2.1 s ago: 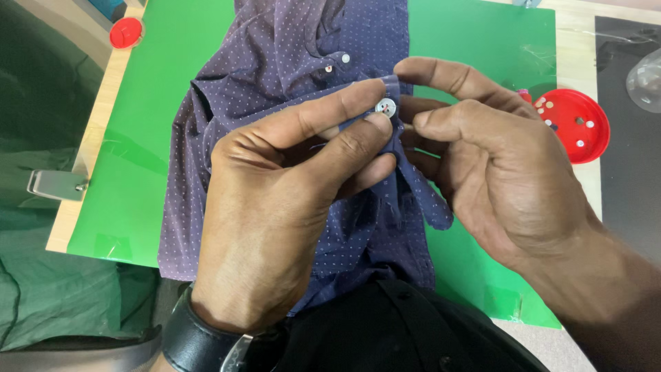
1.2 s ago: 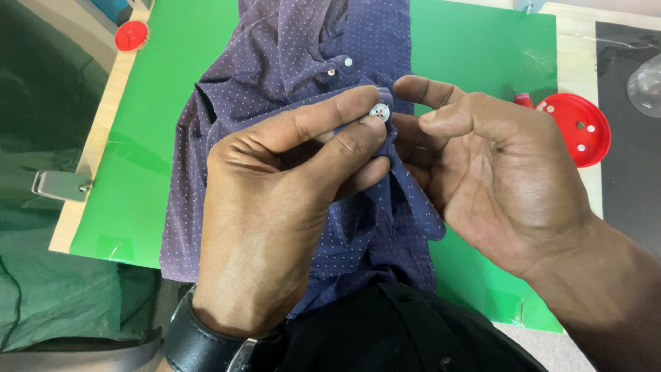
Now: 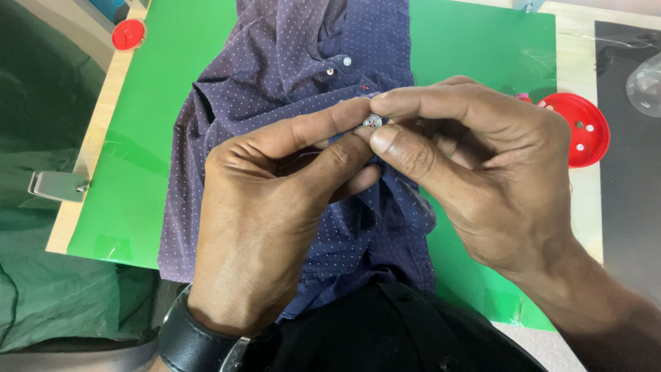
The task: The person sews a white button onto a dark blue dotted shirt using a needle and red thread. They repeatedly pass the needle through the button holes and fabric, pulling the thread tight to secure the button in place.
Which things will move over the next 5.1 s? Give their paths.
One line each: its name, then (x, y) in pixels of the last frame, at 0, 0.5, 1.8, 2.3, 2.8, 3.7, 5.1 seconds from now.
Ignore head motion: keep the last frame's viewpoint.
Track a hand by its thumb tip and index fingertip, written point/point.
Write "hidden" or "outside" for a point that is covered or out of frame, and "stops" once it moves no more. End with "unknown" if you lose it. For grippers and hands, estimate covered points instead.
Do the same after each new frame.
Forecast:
white four-hole button: (372, 122) (376, 126) (350, 127) (348, 117) (354, 120) (364, 129) (378, 130)
sewing needle with red thread: (384, 120) (406, 99) (472, 70) (411, 101) (402, 105) (408, 98) (396, 123)
left hand: (360, 144)/(364, 107) (372, 144)/(371, 105) (353, 147)/(346, 110) (356, 140)/(343, 99) (359, 146)/(350, 104) (366, 153)/(355, 112) (378, 157)/(363, 98)
right hand: (388, 140)/(386, 109) (408, 120)/(398, 103) (505, 72)/(471, 59) (430, 107)/(402, 92) (391, 137)/(380, 133) (384, 136)/(381, 124) (396, 148)/(385, 152)

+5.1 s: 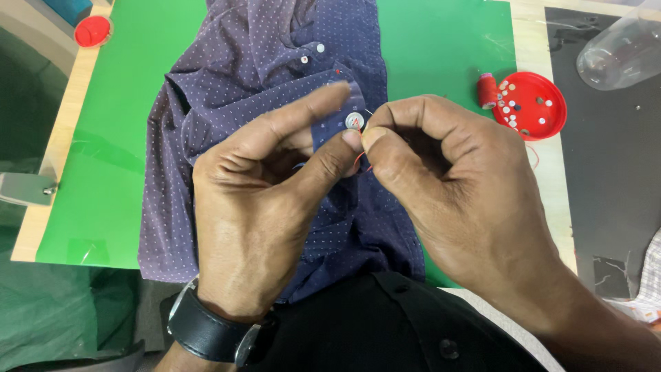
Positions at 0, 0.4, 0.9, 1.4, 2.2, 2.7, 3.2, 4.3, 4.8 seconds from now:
dark blue dotted shirt: (291, 143) (285, 146) (289, 147) (291, 146) (283, 148) stops
white four-hole button: (354, 122) (340, 123) (345, 122) (344, 120) (344, 119) (356, 117) (362, 125) (343, 105) (352, 105)
sewing needle with red thread: (372, 115) (374, 151) (375, 146) (376, 142) (380, 156) (389, 107) hidden (380, 134) (365, 131)
left hand: (356, 149)/(338, 91) (343, 143)/(332, 106) (347, 144)/(335, 104) (349, 142)/(336, 102) (346, 139)/(337, 98) (356, 137)/(347, 101) (359, 144)/(354, 109) (338, 130)/(333, 83) (349, 132)/(340, 85)
right hand: (372, 140)/(362, 144) (392, 190)/(381, 192) (371, 143)/(369, 138) (368, 173)/(365, 171) (412, 192)/(403, 197) (369, 132)/(376, 124) (380, 124)/(369, 131) (405, 149)/(377, 148) (397, 145)/(366, 166)

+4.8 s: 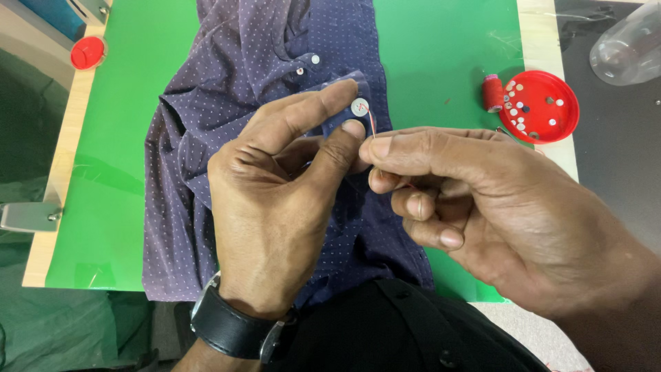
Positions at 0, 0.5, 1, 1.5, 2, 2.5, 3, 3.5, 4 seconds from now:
sewing needle with red thread: (373, 132) (389, 126) (373, 131) (371, 125) (370, 125) (367, 123) (364, 126) (365, 122) (361, 120)
left hand: (357, 134)/(347, 89) (353, 134)/(339, 85) (356, 134)/(342, 83) (363, 126)/(346, 67) (356, 137)/(339, 83) (347, 120)/(327, 64) (344, 114)/(350, 104) (345, 118)/(346, 105) (344, 124)/(343, 107)
right hand: (405, 144)/(375, 167) (412, 137)/(386, 145) (400, 134)/(374, 152) (397, 126)/(371, 143) (394, 126)/(372, 143) (390, 128)/(370, 146) (389, 136)/(364, 157) (388, 124)/(376, 138) (385, 125)/(360, 134)

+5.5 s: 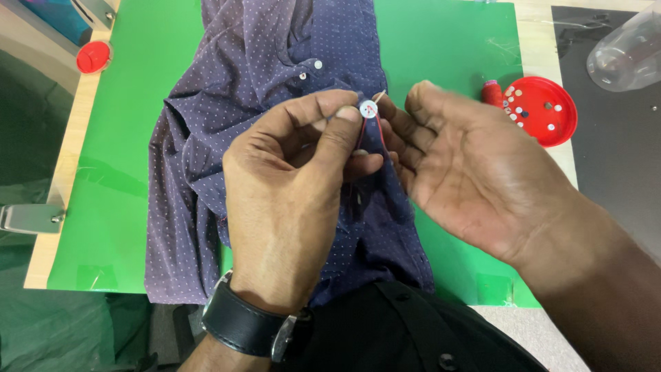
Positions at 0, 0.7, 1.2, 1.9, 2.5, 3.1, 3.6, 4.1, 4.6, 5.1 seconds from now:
sewing needle with red thread: (380, 97) (412, 93) (468, 93) (382, 99) (398, 127) (423, 130) (408, 116) (406, 86) (392, 129) (394, 142)
right hand: (424, 88)/(400, 96) (434, 78)/(414, 90) (464, 85)/(468, 98) (398, 115)/(375, 124) (409, 135)/(392, 146) (424, 139)/(425, 136) (376, 154)/(384, 142) (386, 125)/(387, 124) (399, 131)/(384, 149) (404, 151)/(384, 154)

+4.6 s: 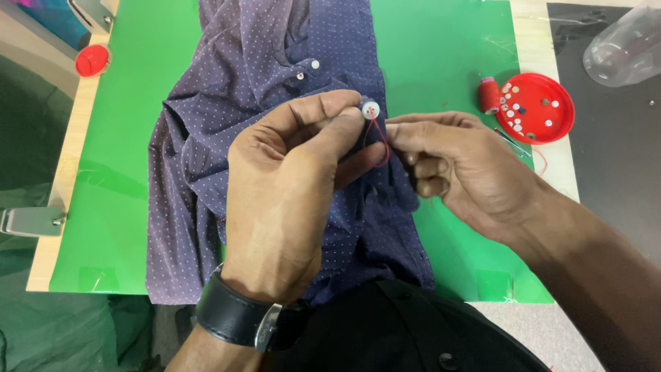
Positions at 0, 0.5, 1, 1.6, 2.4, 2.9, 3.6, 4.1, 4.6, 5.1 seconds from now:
sewing needle with red thread: (388, 126) (390, 139) (390, 126) (389, 109) (398, 123) (398, 115) (405, 90) (397, 108) (397, 111) (437, 84)
left hand: (349, 115)/(358, 102) (354, 111)/(358, 92) (359, 113)/(359, 93) (357, 130)/(354, 90) (360, 123)/(356, 83) (365, 126)/(361, 82) (368, 123)/(361, 79) (361, 119)/(356, 70) (368, 118)/(349, 74) (363, 109)/(338, 60)
right hand: (395, 127)/(381, 146) (400, 148)/(381, 151) (413, 123)/(383, 120) (408, 110)/(390, 121) (409, 119)/(388, 134) (410, 120)/(389, 122) (414, 112)/(400, 106) (404, 115)/(382, 117) (406, 118)/(389, 117) (449, 99)/(418, 68)

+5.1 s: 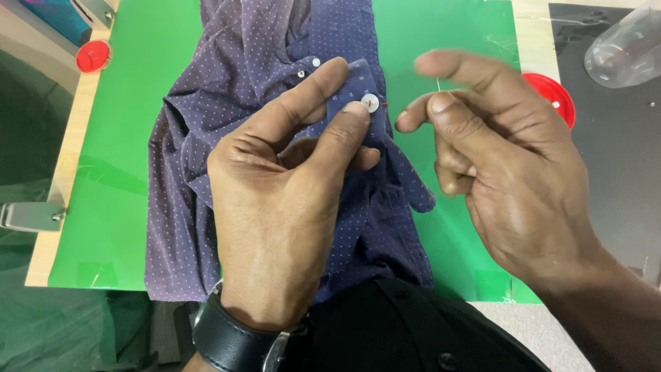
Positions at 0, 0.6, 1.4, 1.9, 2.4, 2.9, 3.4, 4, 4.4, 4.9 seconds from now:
white four-hole button: (370, 102) (375, 103) (388, 112) (383, 117) (371, 107) (376, 110) (376, 111) (361, 100) (371, 103) (373, 108)
sewing needle with red thread: (439, 89) (399, 123) (401, 134) (397, 136) (403, 120) (396, 123) (427, 95) (390, 121) (392, 133) (397, 125)
left hand: (362, 115)/(337, 63) (373, 116)/(348, 63) (390, 137)/(373, 78) (386, 146)/(369, 88) (373, 140)/(353, 78) (375, 139)/(364, 82) (378, 141)/(363, 84) (355, 125)/(347, 71) (365, 130)/(356, 75) (382, 132)/(372, 88)
right hand: (451, 104)/(420, 71) (422, 139)/(401, 126) (414, 142)/(394, 128) (414, 143)/(392, 133) (429, 138)/(408, 125) (424, 138)/(402, 126) (446, 119)/(414, 119) (425, 137)/(402, 132) (418, 132)/(392, 133) (422, 132)/(396, 134)

